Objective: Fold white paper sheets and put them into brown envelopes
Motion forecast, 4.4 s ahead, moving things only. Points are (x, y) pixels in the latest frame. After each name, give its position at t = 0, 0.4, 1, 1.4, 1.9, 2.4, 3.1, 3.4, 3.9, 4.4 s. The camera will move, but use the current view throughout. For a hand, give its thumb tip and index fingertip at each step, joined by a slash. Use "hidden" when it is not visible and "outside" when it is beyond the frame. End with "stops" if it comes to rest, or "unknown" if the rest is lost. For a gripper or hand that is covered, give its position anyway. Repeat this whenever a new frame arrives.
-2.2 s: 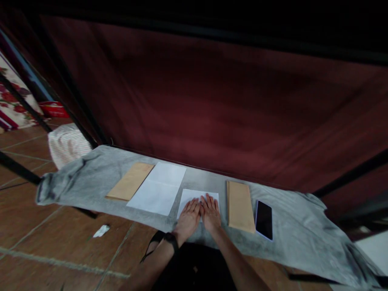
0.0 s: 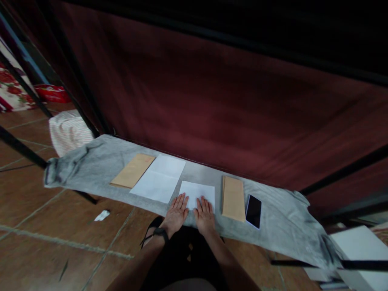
left hand: (186, 209)/(189, 198) (198, 204)/(200, 192) (190, 186)/(194, 182) (191, 182)/(189, 180) (188, 202)/(186, 199) (201, 204)/(202, 196) (204, 188)/(206, 181) (199, 210)/(203, 200) (188, 214)/(195, 207) (186, 209)/(194, 206)
right hand: (197, 209)/(199, 198) (202, 215)/(205, 204) (201, 214)/(206, 203) (206, 210)/(208, 200) (203, 210)/(204, 199) (202, 217)/(202, 205) (202, 217)/(202, 204) (202, 217)/(202, 204) (203, 216)/(201, 205) (204, 214)/(200, 204)

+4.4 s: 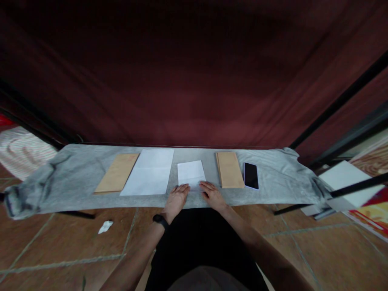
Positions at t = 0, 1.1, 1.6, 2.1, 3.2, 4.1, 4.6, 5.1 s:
folded white paper sheet: (192, 177) (191, 183) (192, 185) (192, 186) (191, 181) (192, 181) (191, 179) (191, 177)
left hand: (185, 195)/(192, 190) (184, 188)/(182, 187) (185, 189)/(183, 187) (184, 190)/(182, 189) (187, 201)/(198, 191) (180, 191)/(181, 190) (181, 183)/(180, 182) (180, 179)/(178, 180)
right hand: (203, 193)/(198, 186) (204, 181)/(201, 171) (190, 185)/(190, 177) (197, 179)/(198, 171) (210, 199)/(204, 188) (205, 188)/(204, 191) (204, 181)/(205, 182) unknown

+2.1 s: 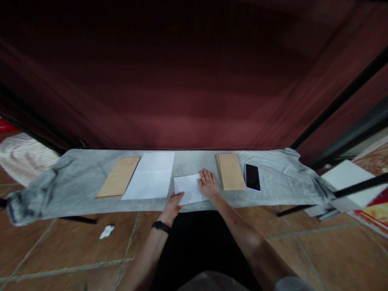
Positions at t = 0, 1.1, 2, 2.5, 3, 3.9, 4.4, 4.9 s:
folded white paper sheet: (193, 188) (192, 183) (193, 183) (193, 181) stops
left hand: (186, 193)/(184, 191) (189, 204)/(199, 194) (182, 194)/(182, 192) (182, 185)/(182, 185) (181, 181)/(180, 182) (181, 180)/(179, 179) (183, 183)/(183, 180) (193, 185)/(188, 177)
right hand: (199, 181)/(199, 173) (212, 201)/(205, 191) (207, 190)/(206, 193) (206, 183)/(207, 184) unknown

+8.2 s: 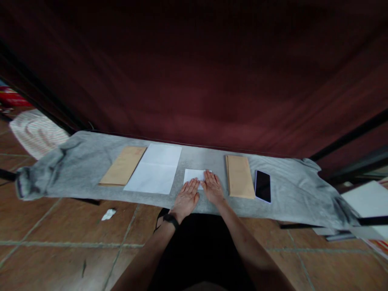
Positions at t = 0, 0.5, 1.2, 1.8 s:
left hand: (197, 194)/(199, 183) (197, 195)/(200, 183) (211, 184)/(214, 176) (203, 191)/(202, 180)
right hand: (202, 183)/(205, 173) (206, 190)/(209, 179) (206, 200)/(208, 188) (205, 199)/(208, 187)

